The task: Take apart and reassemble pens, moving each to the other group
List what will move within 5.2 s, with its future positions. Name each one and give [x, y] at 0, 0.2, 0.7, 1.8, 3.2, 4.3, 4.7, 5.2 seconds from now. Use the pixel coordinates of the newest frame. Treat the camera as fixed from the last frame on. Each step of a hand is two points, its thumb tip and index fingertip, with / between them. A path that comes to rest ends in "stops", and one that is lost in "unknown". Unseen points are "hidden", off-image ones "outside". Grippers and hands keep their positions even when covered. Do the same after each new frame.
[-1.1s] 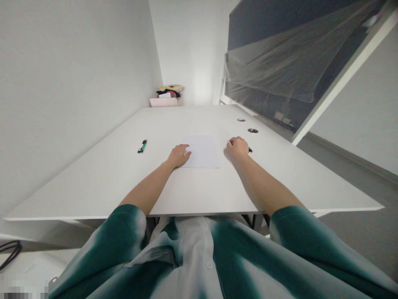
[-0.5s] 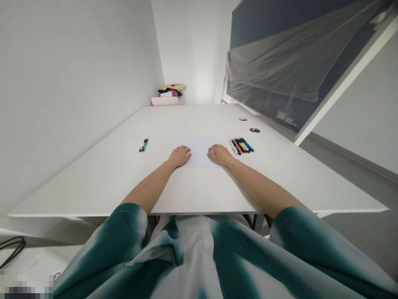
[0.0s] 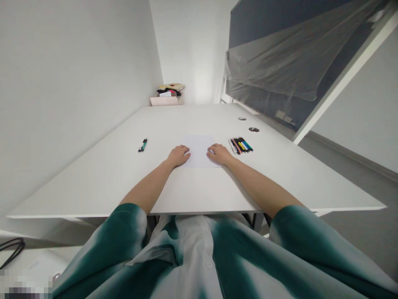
teal and black pen: [144, 145] [144, 145] [144, 145] [163, 145] [199, 144] stops
left hand: [189, 154]/[189, 151] [182, 149]/[181, 147] [157, 149]/[151, 146] [162, 150]/[163, 148] [188, 146]/[190, 140] [187, 149]/[186, 147] stops

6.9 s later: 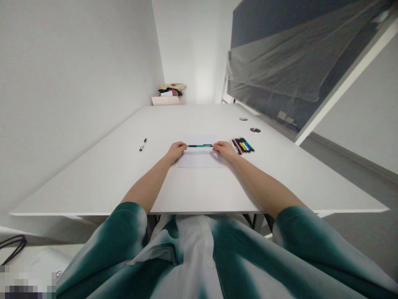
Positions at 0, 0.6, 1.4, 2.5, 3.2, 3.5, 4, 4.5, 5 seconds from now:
right hand: [210, 146]/[213, 148] [211, 146]/[212, 148] [210, 144]/[213, 149] [210, 143]/[213, 150] [210, 144]/[213, 149] [211, 147]/[214, 145] [208, 150]/[206, 150] [206, 148]/[208, 156] [206, 150]/[206, 150]

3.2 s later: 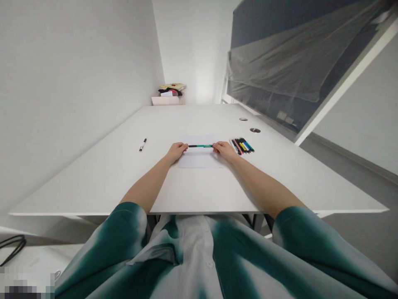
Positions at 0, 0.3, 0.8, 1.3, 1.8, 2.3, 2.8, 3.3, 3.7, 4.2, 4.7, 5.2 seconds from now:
left hand: [190, 144]/[186, 150] [190, 148]/[188, 148] [192, 148]/[192, 148] [191, 144]/[188, 152] [190, 145]/[187, 153] [191, 145]/[187, 154] [191, 145]/[192, 147] [191, 147]/[191, 151] [193, 147]/[192, 150] [193, 147]/[193, 148] [193, 148]/[193, 151] [193, 150]/[195, 148]
right hand: [210, 144]/[213, 149] [211, 148]/[214, 145] [208, 150]/[207, 151] [206, 149]/[208, 156] [206, 151]/[206, 150] stops

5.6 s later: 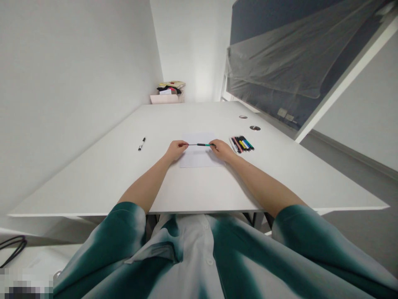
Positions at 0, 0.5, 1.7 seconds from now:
thin pen refill: [190, 145] [182, 143] [198, 150]
left hand: [188, 146]/[189, 146] [180, 145]/[180, 145] [191, 150]/[193, 151]

